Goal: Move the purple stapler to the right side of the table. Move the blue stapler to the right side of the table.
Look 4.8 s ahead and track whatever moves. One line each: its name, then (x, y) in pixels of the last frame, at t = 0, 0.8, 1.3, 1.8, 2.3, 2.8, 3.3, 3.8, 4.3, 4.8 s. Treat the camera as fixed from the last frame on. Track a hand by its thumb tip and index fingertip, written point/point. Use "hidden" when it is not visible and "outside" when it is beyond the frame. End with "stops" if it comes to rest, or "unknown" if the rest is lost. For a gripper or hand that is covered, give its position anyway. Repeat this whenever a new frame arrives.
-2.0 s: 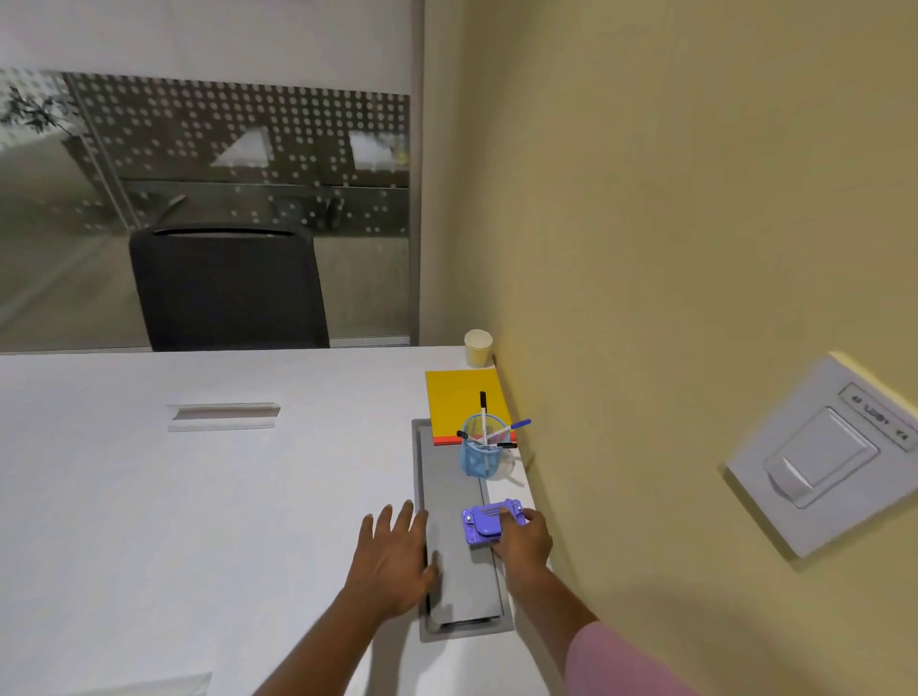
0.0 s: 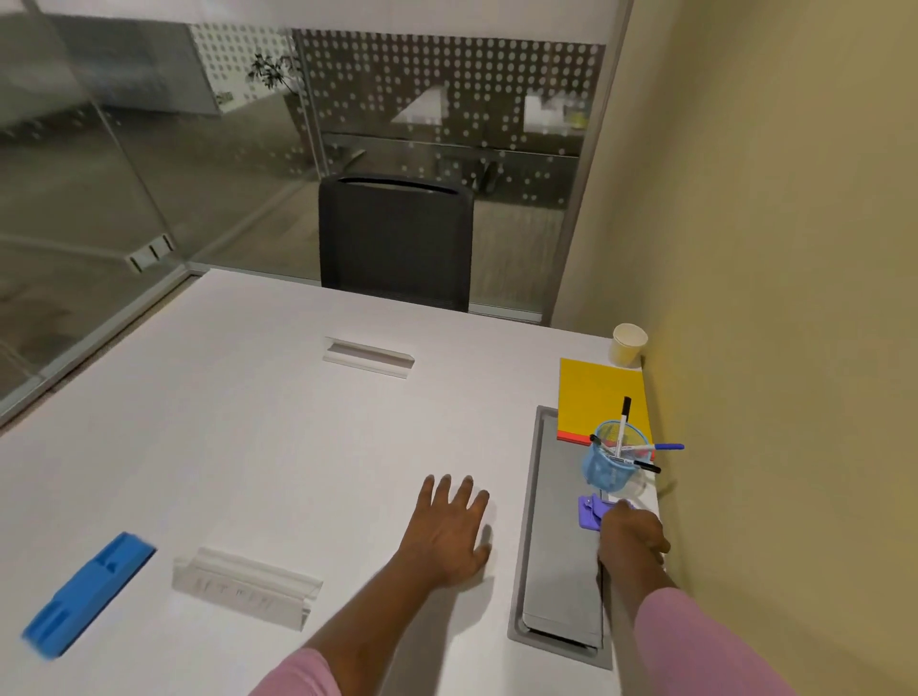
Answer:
blue stapler: (89, 594) (89, 594) (89, 594) (64, 600) (58, 596) (195, 550) (431, 553) (565, 557) (604, 562) (601, 559)
left hand: (486, 534)/(480, 485) (242, 542)/(235, 482) (22, 613)/(20, 543) (48, 633)/(47, 573) (26, 644)/(22, 606) (167, 590)/(160, 538) (407, 596)/(382, 539) (534, 581)/(519, 510) (565, 575)/(551, 510) (558, 576)/(544, 510)
right hand: (620, 505)/(634, 529) (374, 475)/(417, 458) (123, 561)/(150, 501) (99, 595)/(75, 550) (98, 628)/(88, 578) (231, 563)/(225, 518) (450, 586)/(453, 534) (579, 580)/(591, 534) (612, 587)/(631, 552) (609, 603)/(630, 560)

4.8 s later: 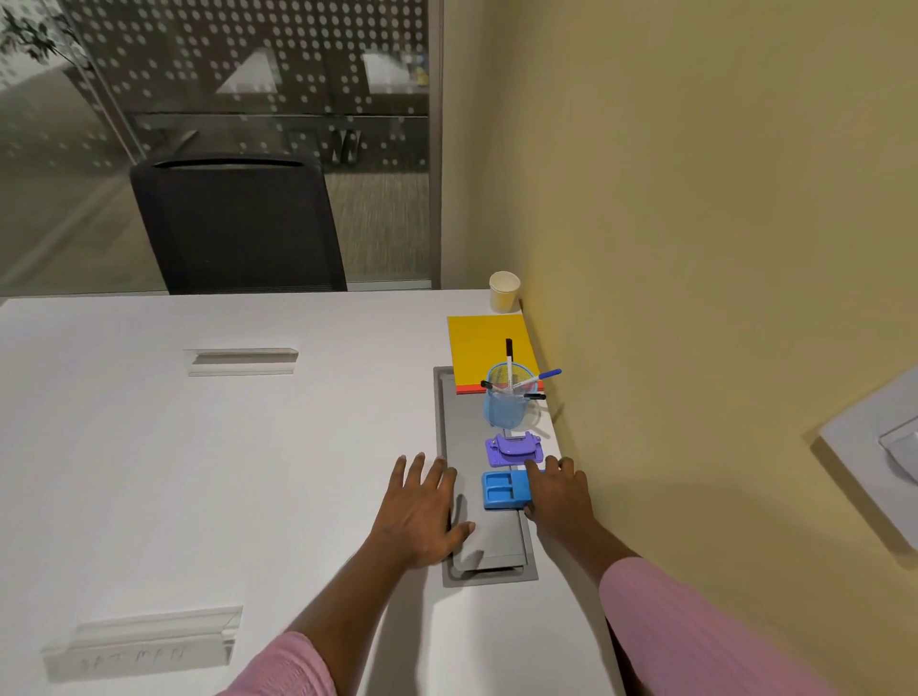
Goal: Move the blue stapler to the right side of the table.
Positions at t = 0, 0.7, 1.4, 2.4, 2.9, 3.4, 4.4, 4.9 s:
left hand: (473, 517)/(451, 462) (363, 550)/(328, 486) outside unknown
right hand: (526, 525)/(537, 482) (430, 504)/(444, 464) outside unknown

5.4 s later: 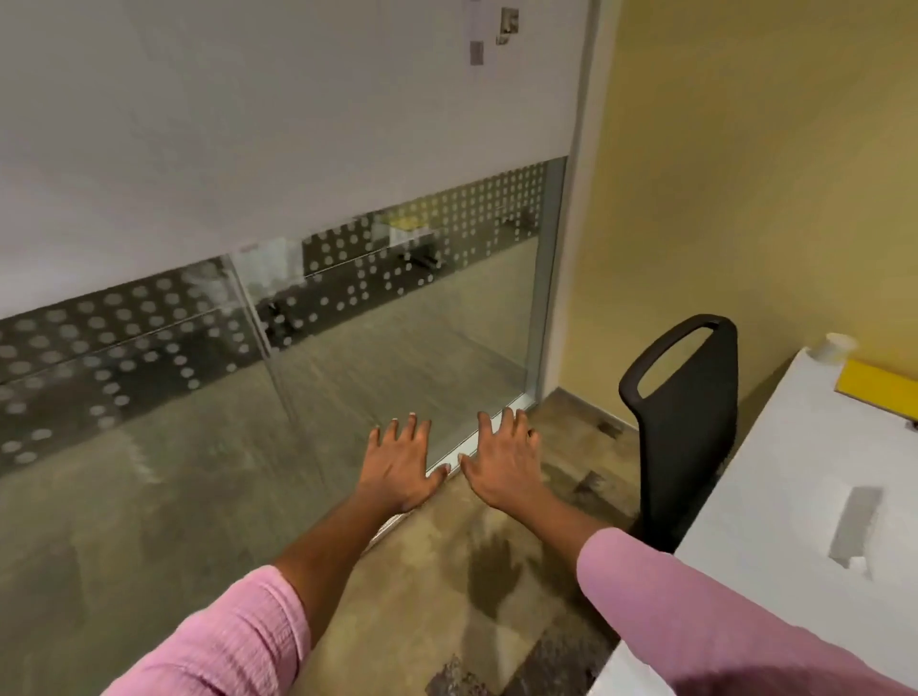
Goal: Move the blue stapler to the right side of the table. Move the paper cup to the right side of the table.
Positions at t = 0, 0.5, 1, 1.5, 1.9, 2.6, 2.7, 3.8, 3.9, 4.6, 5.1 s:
white paper cup: (836, 344) (836, 344) (836, 344) (836, 344) (836, 344) (836, 344) (836, 344) (847, 346) (846, 346) (855, 331) (881, 321)
left hand: (450, 463)/(425, 419) (489, 338)/(479, 320) (587, 276)/(593, 262) (697, 271)/(709, 256) (764, 286)/(782, 277) (786, 329)/(812, 328) (790, 329)/(815, 329) (809, 349)/(842, 343) (807, 349)/(841, 343) (829, 340)/(864, 330) (843, 333)/(892, 321)
right hand: (460, 454)/(484, 414) (504, 326)/(530, 308) (594, 275)/(623, 266) (707, 260)/(741, 256) (774, 278)/(810, 280) (834, 318)/(865, 320) (837, 322)/(865, 324) (857, 348)/(858, 354) (857, 348)/(857, 355) (864, 337)/(863, 342) (889, 330)/(890, 336)

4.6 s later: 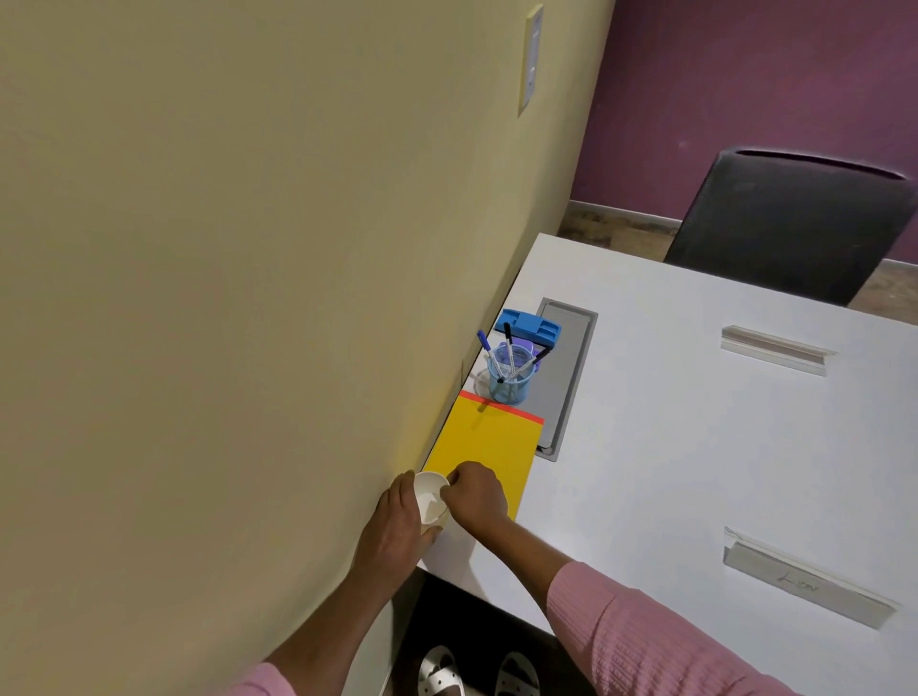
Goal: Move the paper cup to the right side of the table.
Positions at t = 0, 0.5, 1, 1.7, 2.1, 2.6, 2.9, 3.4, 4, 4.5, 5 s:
white paper cup: (429, 497) (467, 477) (594, 481) outside outside outside outside outside outside stops
left hand: (446, 540)/(413, 477) (479, 536)/(454, 458) (593, 512)/(565, 435) (897, 656)/(818, 559) outside outside/(869, 570) outside/(852, 564) (901, 637)/(831, 560) (754, 574)/(691, 511) (514, 540)/(475, 494) (453, 535)/(430, 497)
right hand: (448, 490)/(450, 489) (488, 473)/(489, 471) (626, 491)/(624, 484) outside outside outside outside outside (824, 565)/(856, 537) (564, 525)/(580, 495) (448, 514)/(472, 521)

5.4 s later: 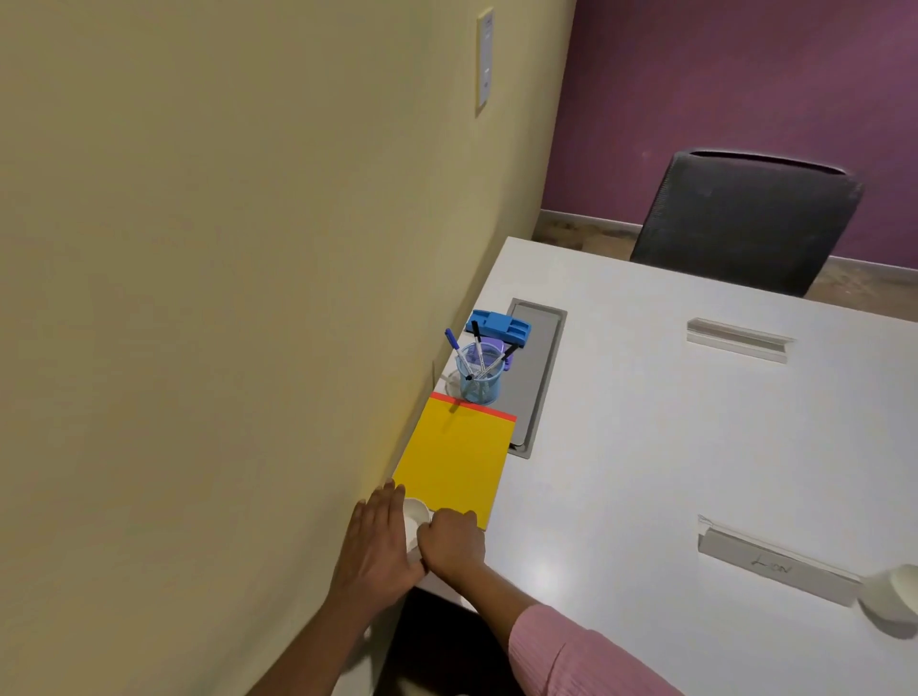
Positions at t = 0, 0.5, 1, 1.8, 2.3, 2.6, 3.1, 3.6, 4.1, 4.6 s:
white paper cup: (415, 524) (577, 496) outside hidden hidden hidden outside outside outside outside
left hand: (427, 563)/(402, 493) (568, 554)/(535, 475) outside unknown
right hand: (431, 523)/(434, 535) (606, 517)/(612, 537) outside unknown

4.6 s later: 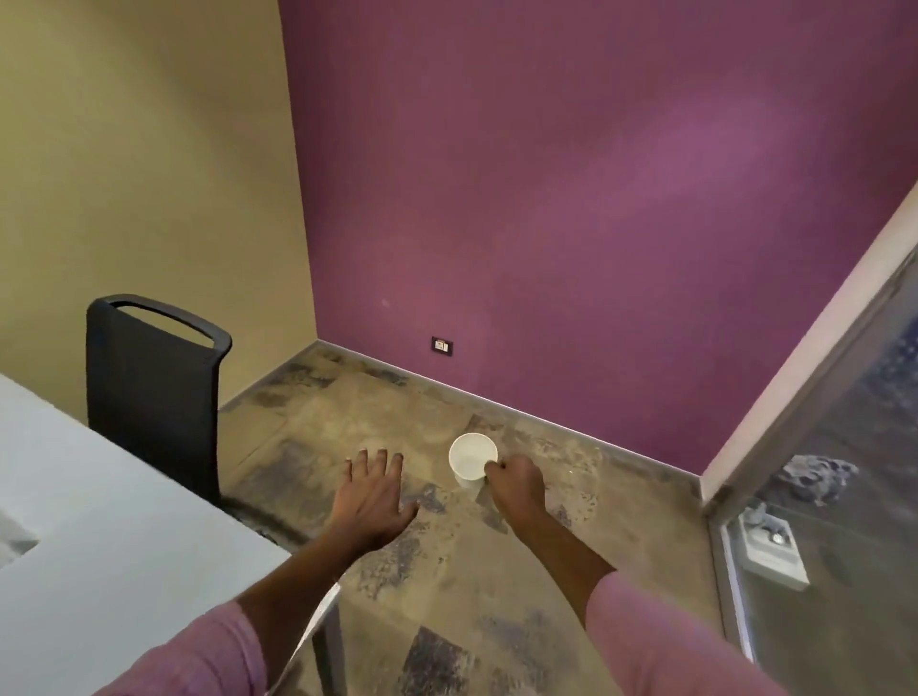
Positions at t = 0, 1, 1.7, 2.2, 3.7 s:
white paper cup: (472, 458) (320, 246) (148, 230) (14, 289) outside
left hand: (420, 499)/(396, 453) (305, 272)/(275, 266) (153, 246)/(104, 254) (39, 321)/outside outside
right hand: (491, 470)/(490, 482) (333, 251)/(343, 255) (164, 230)/(176, 240) (27, 287)/(47, 288) outside

